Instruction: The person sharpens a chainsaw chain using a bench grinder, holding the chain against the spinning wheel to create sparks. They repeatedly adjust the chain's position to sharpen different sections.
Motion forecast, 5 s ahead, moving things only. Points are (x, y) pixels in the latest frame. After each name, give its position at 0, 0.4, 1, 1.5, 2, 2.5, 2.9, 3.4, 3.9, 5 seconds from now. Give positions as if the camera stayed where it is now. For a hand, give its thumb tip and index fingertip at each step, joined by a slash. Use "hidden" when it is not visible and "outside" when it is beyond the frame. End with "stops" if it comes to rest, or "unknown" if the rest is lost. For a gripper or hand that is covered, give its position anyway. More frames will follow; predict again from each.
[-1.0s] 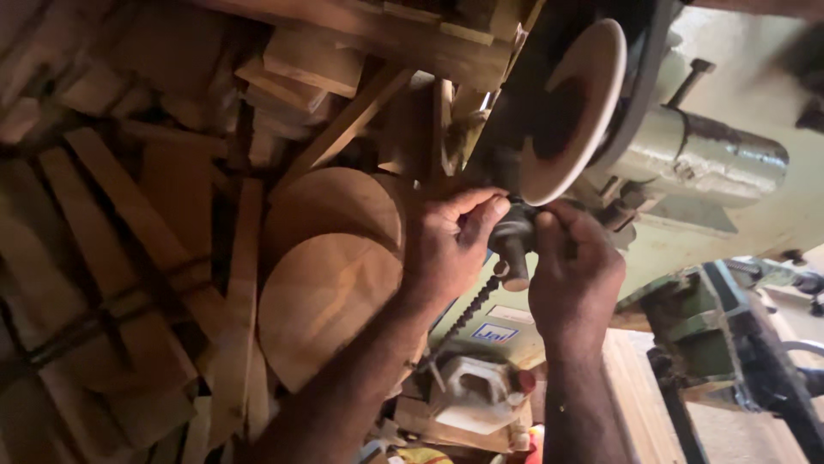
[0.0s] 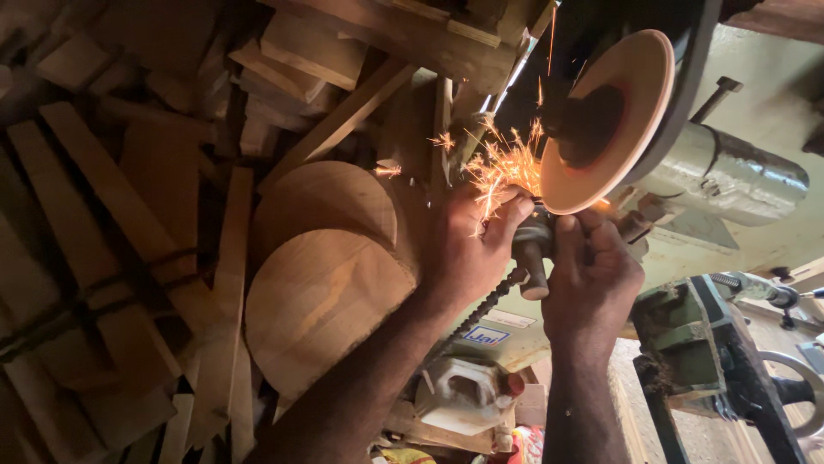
dark metal saw chain: (494, 296) (494, 297) (497, 303) (490, 297) (496, 300) (486, 294) (490, 297) (487, 299) (489, 305) (520, 293)
left hand: (526, 200)/(529, 193) (528, 198)/(526, 195) (528, 201)/(525, 194) (522, 206)/(524, 200) (507, 214)/(508, 197) (515, 204)/(519, 196) (517, 200)/(520, 188) (520, 201)/(523, 190) (517, 201)/(521, 190) (518, 197)/(517, 184)
right hand: (565, 216)/(556, 212) (567, 218)/(558, 215) (570, 217)/(565, 213) (568, 220)/(568, 210) (564, 224)/(569, 202) (559, 218)/(563, 203) (559, 214)/(565, 201) (566, 213)/(564, 199) (561, 211)/(566, 194) (565, 208)/(566, 192)

